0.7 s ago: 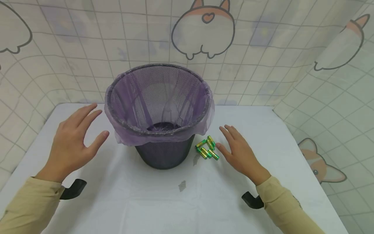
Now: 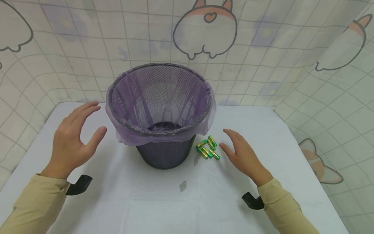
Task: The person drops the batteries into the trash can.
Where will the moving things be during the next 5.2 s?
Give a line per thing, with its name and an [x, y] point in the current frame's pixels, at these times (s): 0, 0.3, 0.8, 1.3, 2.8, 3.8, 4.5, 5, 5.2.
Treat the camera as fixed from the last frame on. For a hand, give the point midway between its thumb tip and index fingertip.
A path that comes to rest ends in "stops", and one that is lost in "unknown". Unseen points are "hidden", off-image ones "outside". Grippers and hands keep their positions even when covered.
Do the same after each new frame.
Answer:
green and gold battery: [213, 141] [213, 141] [213, 141] [213, 141] [213, 141] [213, 141] [214, 139] [214, 135] [215, 134]
left hand: [106, 117] [104, 115] [104, 113] [106, 110] [119, 103] [122, 104] stops
right hand: [220, 136] [221, 136] [221, 137] [221, 136] [217, 133] [214, 140] [213, 140] [212, 135] [213, 134]

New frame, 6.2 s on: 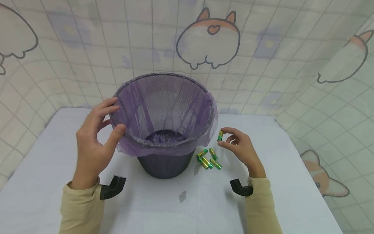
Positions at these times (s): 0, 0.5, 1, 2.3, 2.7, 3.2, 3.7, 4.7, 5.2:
green and gold battery: [220, 136] [225, 130] [230, 127] [227, 116] [224, 113] [219, 109] [213, 107] hidden hidden
right hand: [218, 135] [222, 131] [227, 127] [225, 117] [221, 115] [217, 111] [211, 109] [207, 110] [212, 112]

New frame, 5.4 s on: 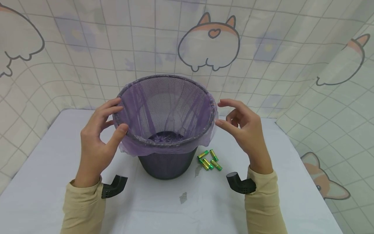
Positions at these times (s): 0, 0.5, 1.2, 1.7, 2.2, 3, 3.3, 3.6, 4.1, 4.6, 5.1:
right hand: [216, 113] [222, 119] [226, 128] [225, 133] [222, 136] [216, 139] [215, 141] [212, 142] [209, 144] [209, 147] [208, 149]

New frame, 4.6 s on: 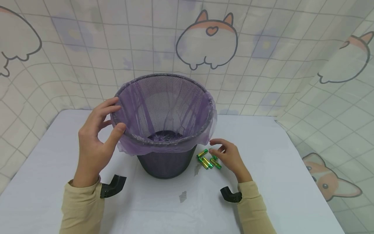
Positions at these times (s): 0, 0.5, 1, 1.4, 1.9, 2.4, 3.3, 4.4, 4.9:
green and gold battery: [203, 153] [203, 153] [202, 153] [202, 153] [202, 152] [206, 148] [214, 142] [216, 138] [218, 137]
right hand: [208, 145] [207, 147] [204, 150] [204, 150] [204, 150] [208, 147] [214, 142] [217, 139] [219, 137]

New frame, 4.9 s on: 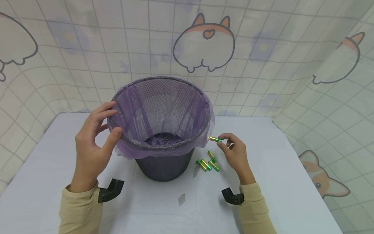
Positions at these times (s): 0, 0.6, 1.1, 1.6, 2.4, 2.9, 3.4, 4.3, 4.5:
green and gold battery: [216, 139] [221, 133] [224, 131] [225, 131] [225, 132] [221, 127] [217, 120] [208, 118] [207, 117]
right hand: [217, 139] [224, 134] [227, 132] [228, 133] [228, 133] [225, 129] [222, 122] [214, 118] [213, 119]

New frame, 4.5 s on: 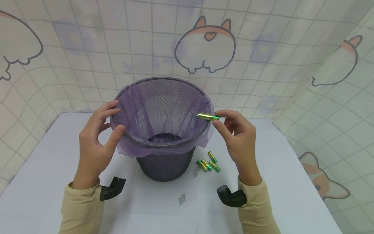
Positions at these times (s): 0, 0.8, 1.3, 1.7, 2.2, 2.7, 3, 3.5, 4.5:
right hand: [214, 118] [214, 119] [217, 121] [217, 123] [218, 128] [217, 134] [217, 140] [215, 143] [211, 149]

